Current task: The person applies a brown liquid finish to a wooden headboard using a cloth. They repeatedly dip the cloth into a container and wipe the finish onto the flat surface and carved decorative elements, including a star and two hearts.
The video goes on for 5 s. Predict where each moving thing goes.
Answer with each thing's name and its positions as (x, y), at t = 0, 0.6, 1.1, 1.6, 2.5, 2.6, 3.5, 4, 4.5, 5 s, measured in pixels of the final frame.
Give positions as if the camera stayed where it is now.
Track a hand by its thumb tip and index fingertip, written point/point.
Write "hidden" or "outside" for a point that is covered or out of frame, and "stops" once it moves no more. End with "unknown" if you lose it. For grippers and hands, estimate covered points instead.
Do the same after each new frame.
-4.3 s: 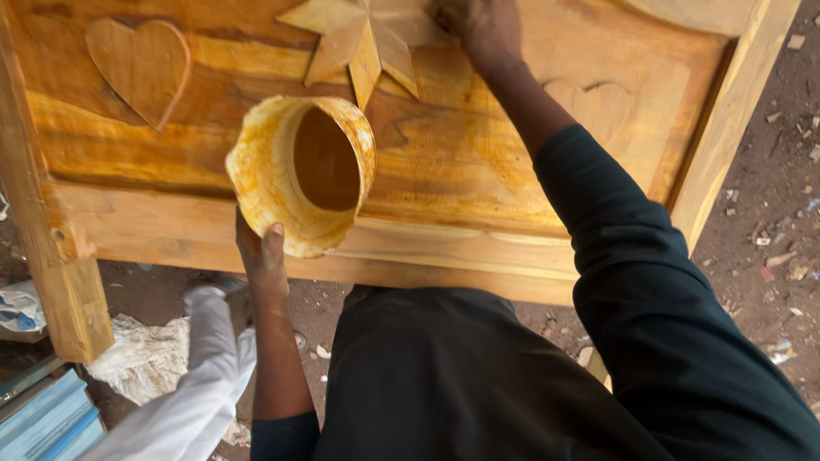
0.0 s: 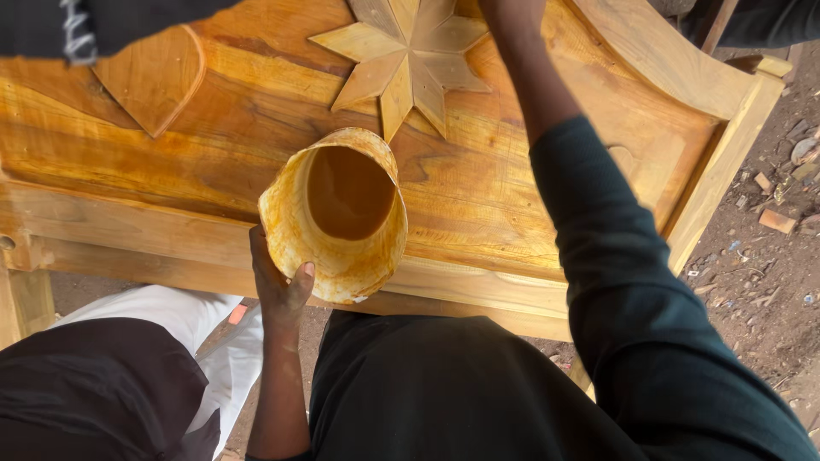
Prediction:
stained yellow plastic container: (334, 215) (334, 213) (332, 212) (333, 212) (324, 206) (322, 199) (317, 189) (318, 168) (307, 164) (299, 159)
small stain-soaked cloth: hidden (476, 2) (545, 11) (524, 86) (545, 124) (563, 85) (542, 173) (530, 218) (559, 232) (565, 229)
left hand: (311, 262)/(282, 222) (310, 260)/(280, 216) (307, 262)/(281, 219) (308, 263)/(282, 220) (303, 259)/(268, 209) (300, 255)/(267, 209) (294, 244)/(259, 195) (287, 229)/(246, 191) (277, 227)/(238, 193) (273, 225)/(227, 194)

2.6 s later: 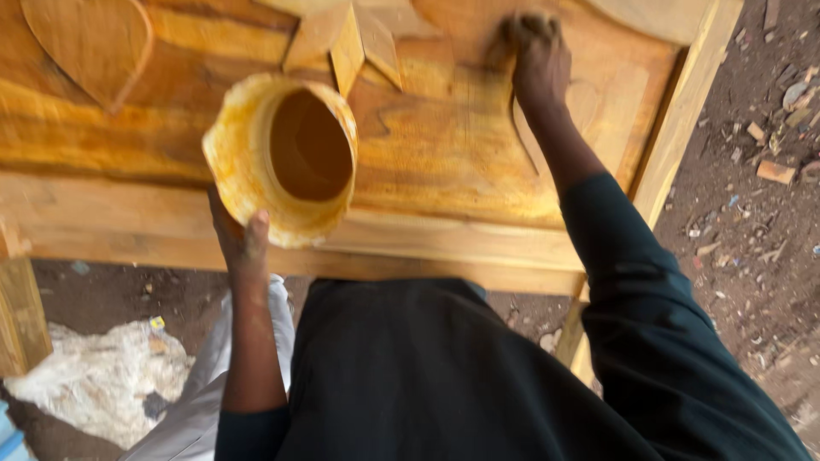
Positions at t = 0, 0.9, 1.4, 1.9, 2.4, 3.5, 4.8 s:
stained yellow plastic container: (283, 159) (277, 148) (278, 130) (269, 129) (262, 126) (279, 149) (280, 169)
small stain-soaked cloth: (520, 28) (509, 121) (502, 169) (534, 181) (540, 178) (499, 34) outside
left hand: (264, 213)/(231, 174) (256, 201)/(221, 161) (251, 191)/(211, 162) (243, 192)/(204, 164) (238, 190)/(194, 168) (254, 207)/(231, 177) (255, 216)/(214, 197)

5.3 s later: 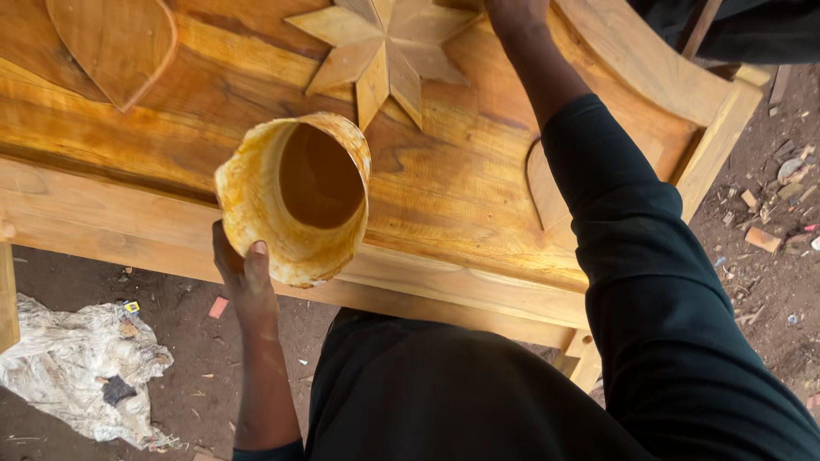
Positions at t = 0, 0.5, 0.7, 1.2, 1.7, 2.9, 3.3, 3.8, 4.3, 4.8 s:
stained yellow plastic container: (295, 199) (304, 197) (309, 188) (323, 162) (350, 164) (483, 223) (477, 212) (478, 235) (484, 228) (479, 223)
small stain-soaked cloth: outside outside (527, 33) (520, 221) (505, 272) (575, 297) (563, 294) (466, 188) (447, 175) (439, 178)
left hand: (263, 241)/(241, 214) (269, 238)/(243, 210) (273, 236)/(248, 206) (286, 210)/(263, 197) (324, 172)/(277, 151) (419, 235)/(415, 207) (414, 221)/(407, 189) (426, 232)/(413, 199) (423, 230)/(411, 195) (418, 229)/(406, 195)

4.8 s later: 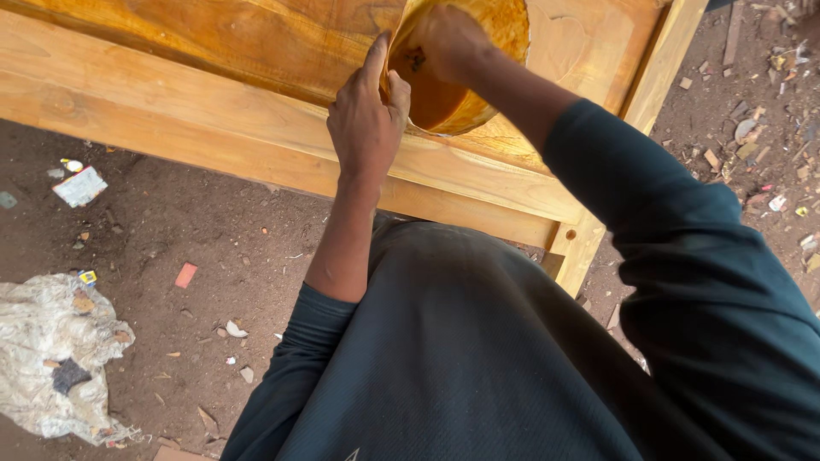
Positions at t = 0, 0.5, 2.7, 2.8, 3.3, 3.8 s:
stained yellow plastic container: (457, 64) (440, 70) (423, 93) (429, 84) (421, 88) (431, 81)
small stain-soaked cloth: (416, 56) (483, 32) hidden (532, 123) (534, 121) (580, 85)
left hand: (395, 74)/(382, 31) (378, 74)/(371, 36) (372, 87)/(364, 57) (377, 80)/(368, 52) (368, 84)/(362, 56) (376, 83)/(370, 53)
right hand: (425, 55)/(412, 44) (471, 43)/(479, 25) (570, 94)/(566, 89) (540, 119)/(535, 106) (540, 128)/(541, 106) (573, 87)/(574, 78)

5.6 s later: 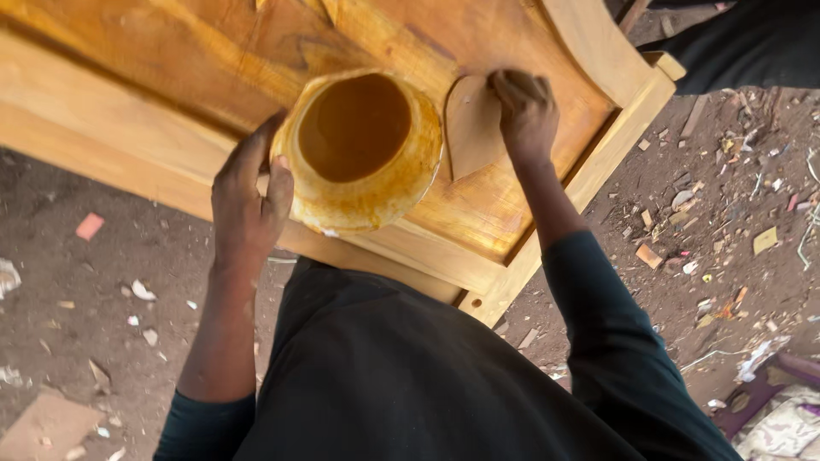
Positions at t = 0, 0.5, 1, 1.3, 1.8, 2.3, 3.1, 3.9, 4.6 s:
stained yellow plastic container: (357, 150) (358, 147) (345, 149) (341, 144) (334, 142) (335, 146) (337, 143) (349, 147) (349, 146)
small stain-soaked cloth: (507, 85) (516, 81) (510, 57) (546, 129) (602, 111) (600, 127) (528, 224) (503, 244) (532, 158)
left hand: (281, 152)/(277, 111) (284, 150)/(280, 110) (275, 151)/(274, 111) (272, 154)/(267, 118) (269, 148)/(264, 111) (270, 148)/(263, 112) (266, 153)/(266, 114) (278, 139)/(281, 96) (276, 136)/(280, 95)
right hand: (498, 62)/(489, 52) (515, 63)/(511, 49) (541, 51)/(541, 49) (549, 122)/(542, 115) (606, 93)/(606, 95) (601, 112)/(604, 117) (529, 216)/(529, 220) (504, 232)/(507, 231) (541, 139)/(540, 136)

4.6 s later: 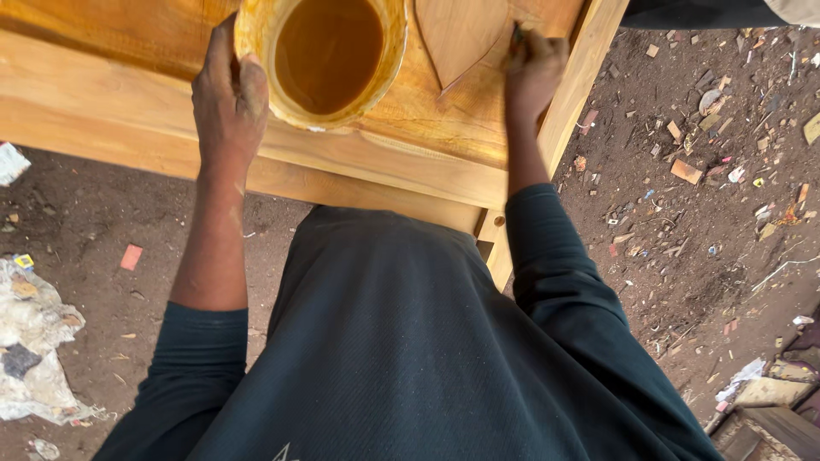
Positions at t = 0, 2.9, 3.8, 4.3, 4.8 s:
stained yellow plastic container: (322, 54) (316, 39) (311, 41) (312, 36) (310, 33)
small stain-soaked cloth: (520, 41) (451, 57) (449, 14) outside outside
right hand: (525, 15)/(523, 14) (451, 47)/(431, 19) unknown

